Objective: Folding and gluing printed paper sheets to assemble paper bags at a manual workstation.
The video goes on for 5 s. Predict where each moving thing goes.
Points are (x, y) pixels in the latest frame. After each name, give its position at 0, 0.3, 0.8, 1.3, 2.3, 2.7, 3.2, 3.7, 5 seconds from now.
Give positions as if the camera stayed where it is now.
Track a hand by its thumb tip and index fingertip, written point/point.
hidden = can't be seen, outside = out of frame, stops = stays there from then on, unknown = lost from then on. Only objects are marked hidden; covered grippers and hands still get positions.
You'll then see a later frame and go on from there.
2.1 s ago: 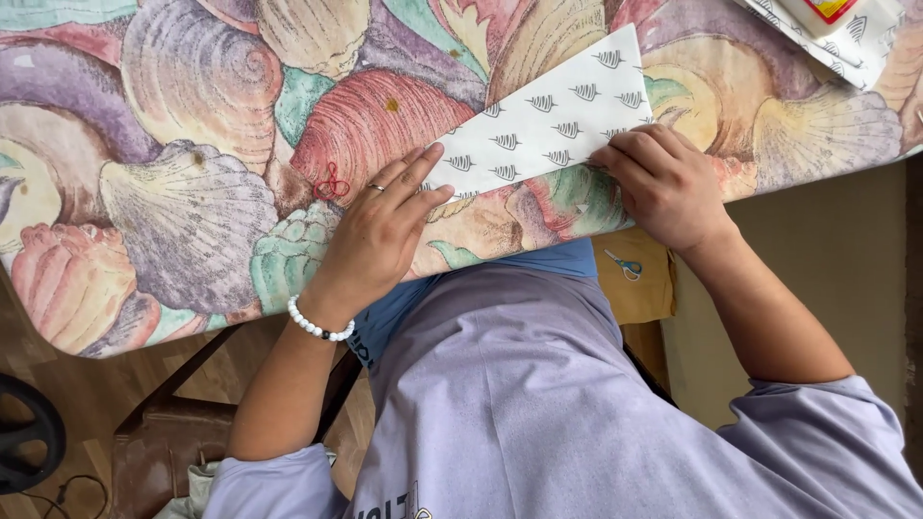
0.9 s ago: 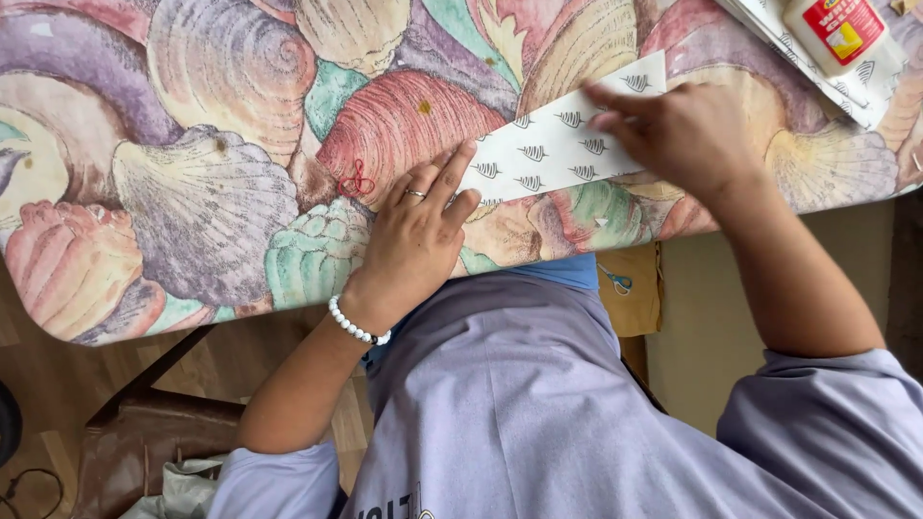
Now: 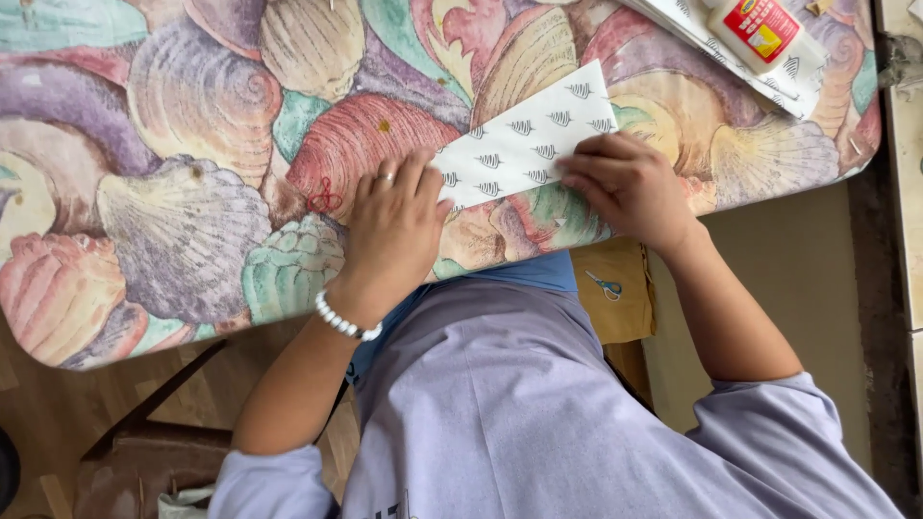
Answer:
folded white leaf-print paper bag: (526, 144) (536, 143) (567, 69) outside (681, 4) (698, 30) (717, 12) (701, 7) outside
white glue bottle with red cap: (756, 29) (756, 29) (756, 29) (762, 2) outside (802, 0) outside (784, 17) (778, 21)
left hand: (442, 204)/(437, 186) (464, 174)/(455, 154) (569, 98)/(548, 86) outside (668, 53)/outside (647, 78)/(752, 11) (681, 55)/outside (673, 57)/outside outside
right hand: (569, 169)/(562, 160) (590, 152)/(590, 138) (618, 159)/(640, 86) (737, 26)/outside outside outside outside (750, 45)/outside outside

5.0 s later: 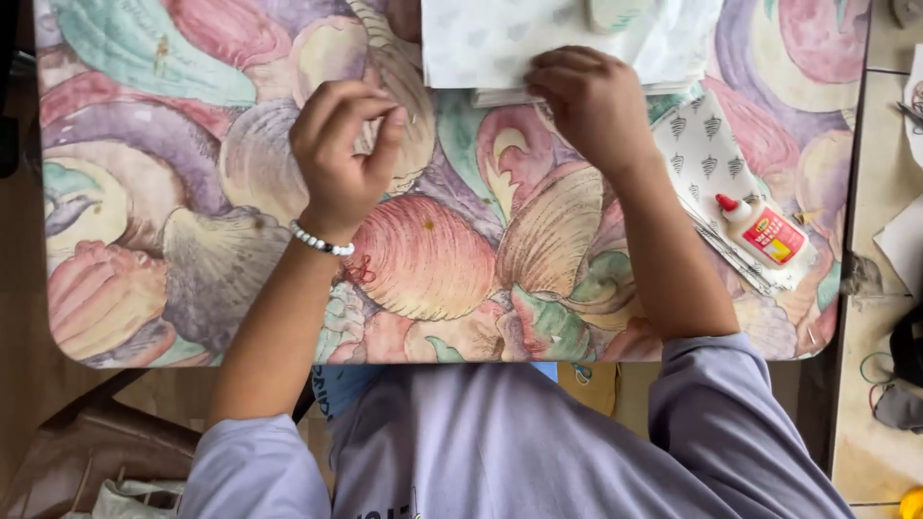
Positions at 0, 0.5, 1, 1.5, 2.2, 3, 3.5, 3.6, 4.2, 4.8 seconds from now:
bunch of white printed paper sheets: (541, 36) (524, 33) (527, 25) (539, 34) (552, 34) (534, 25) (548, 30) (573, 29) (528, 69) (381, 131)
left hand: (400, 110)/(395, 108) (476, 81)/(470, 7) (488, 34)/(473, 38) (485, 84)/(497, 59) (486, 66)/(496, 40) (455, 19)/(458, 24) (511, 17)/(508, 0) outside outside (283, 160)/(266, 123)
right hand: (530, 79)/(524, 79) (546, 59)/(576, 75) (542, 78)/(577, 47) (588, 18)/(624, 64) (560, 32)/(596, 67) (568, 25)/(611, 69) (533, 63)/(558, 73) (549, 58)/(540, 46) unknown

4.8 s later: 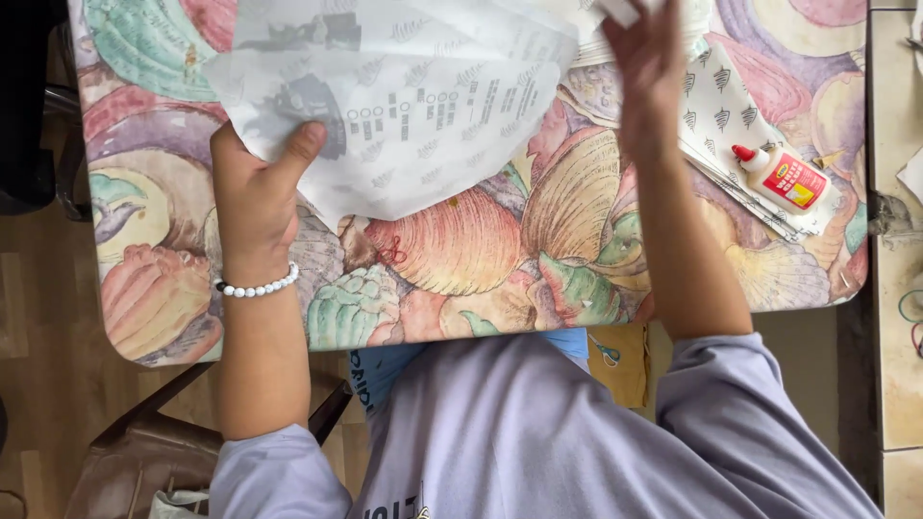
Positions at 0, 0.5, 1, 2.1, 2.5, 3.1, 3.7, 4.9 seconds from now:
bunch of white printed paper sheets: (404, 98) (409, 163) (458, 238) (508, 245) (512, 246) (519, 226) (522, 228) (519, 216)
left hand: (319, 125)/(300, 93) (325, 206)/(295, 161) (382, 246)/(376, 218) (415, 280)/(405, 251) (415, 274)/(413, 256) (412, 274)/(417, 254) (415, 264)/(422, 256) (414, 260)/(416, 246)
right hand: (634, 46)/outside (506, 181)/(569, 91) (540, 227)/(579, 146) (592, 240)/(670, 171) (603, 240)/(664, 164) (609, 212)/(671, 163) (623, 204)/(654, 177) (614, 215)/(675, 169)

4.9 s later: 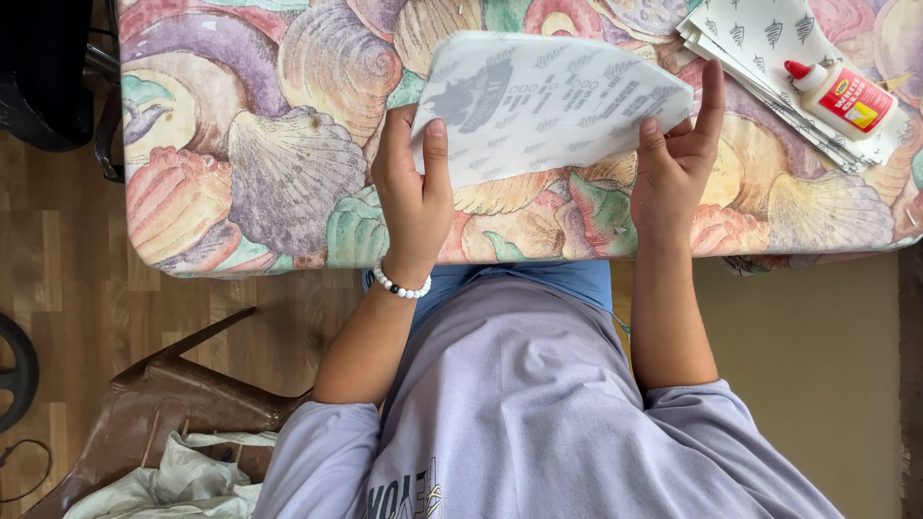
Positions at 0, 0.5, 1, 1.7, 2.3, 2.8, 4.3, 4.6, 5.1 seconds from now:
bunch of white printed paper sheets: (545, 105) (552, 101) (515, 116) (515, 157) (506, 139) (505, 112) (525, 145) stops
left hand: (433, 125)/(436, 120) (429, 124)/(442, 117) (416, 143)/(426, 122) (424, 155)/(425, 153) (416, 138)/(425, 132) (399, 127)/(405, 122) (461, 151)/(457, 158) (462, 159)/(465, 157) (473, 164)/(471, 147)
right hand: (646, 119)/(715, 69) (646, 116)/(727, 70) (561, 49)/(553, 47) (572, 79)/(566, 87) (605, 90)/(645, 19) (611, 111)/(634, 80) (537, 80)/(551, 49) (541, 77)/(545, 79) (544, 79)/(543, 73)

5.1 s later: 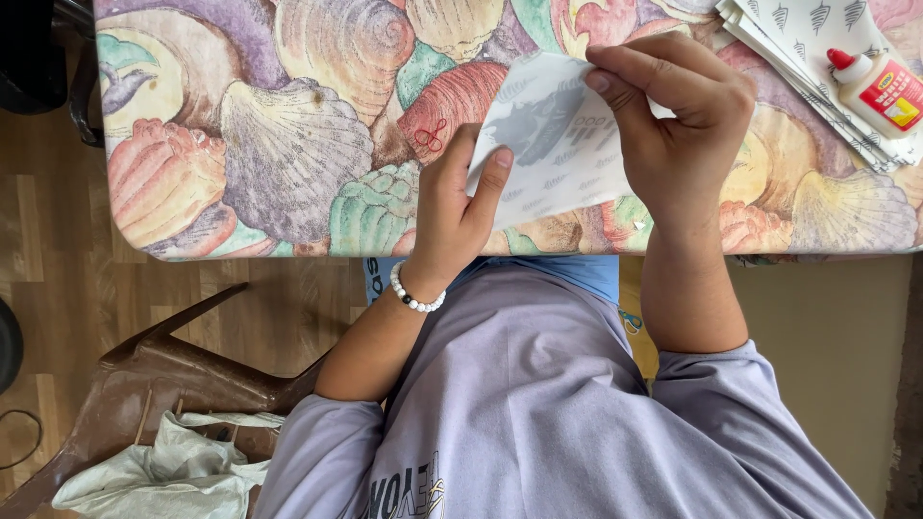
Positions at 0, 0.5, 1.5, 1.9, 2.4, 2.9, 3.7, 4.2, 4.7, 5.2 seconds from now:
bunch of white printed paper sheets: (568, 141) (583, 128) (588, 138) (585, 145) (567, 160) (572, 161) (566, 165) (566, 166) (567, 172) (560, 168)
left hand: (504, 154)/(500, 133) (516, 126)/(520, 119) (530, 134)/(522, 125) (537, 139)/(523, 133) (515, 137)/(462, 118) (560, 105)/(551, 110) (531, 108)/(527, 102) (534, 120)/(531, 107) (541, 124)/(542, 122) (504, 126)/(510, 120)
right hand: (591, 61)/(593, 54) (611, 68)/(610, 54) (618, 77)/(607, 62) (590, 106)/(608, 61) (587, 82)/(594, 80) (584, 91)/(599, 74) (569, 100)/(583, 88) (562, 103)/(583, 91) (563, 102)/(570, 110) (569, 94)/(573, 105)

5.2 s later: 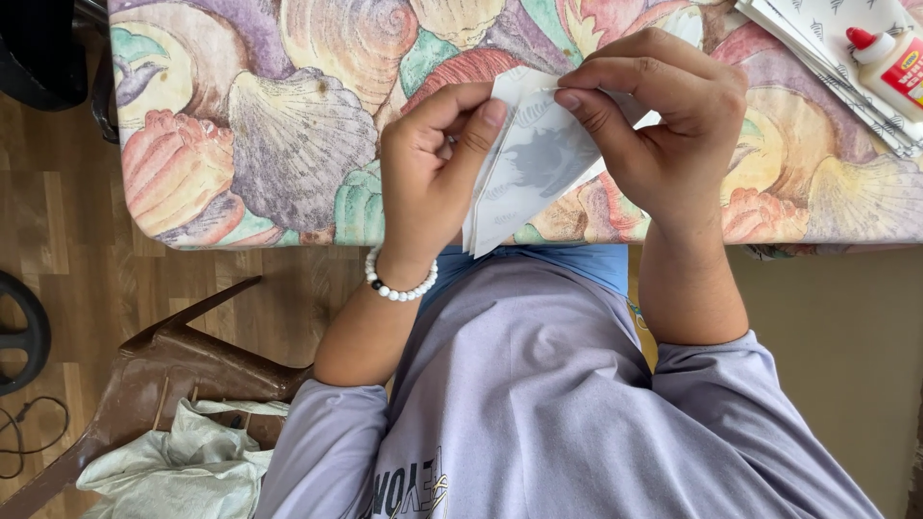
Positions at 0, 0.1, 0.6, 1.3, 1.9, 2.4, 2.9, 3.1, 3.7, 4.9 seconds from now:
bunch of white printed paper sheets: (555, 153) (554, 153) (556, 154) (562, 136) (566, 101) (558, 83) (565, 82) (568, 84) (574, 85) (572, 123)
left hand: (498, 111)/(506, 106) (506, 117)/(510, 101) (515, 133)/(524, 123) (510, 112)/(515, 78) (441, 102)/(446, 105) (431, 104)/(432, 80) (430, 99)/(439, 70) (437, 97)/(439, 82) (439, 94)/(446, 75) (452, 141)/(460, 169)
right hand: (563, 76)/(567, 88) (558, 79)/(562, 87) (550, 89)/(554, 96) (548, 79)/(550, 88) (682, 118)/outside (642, 95)/(728, 31) (652, 96)/(729, 39) (653, 96)/(732, 37) (670, 98)/(728, 52) (620, 24)/(617, 43)

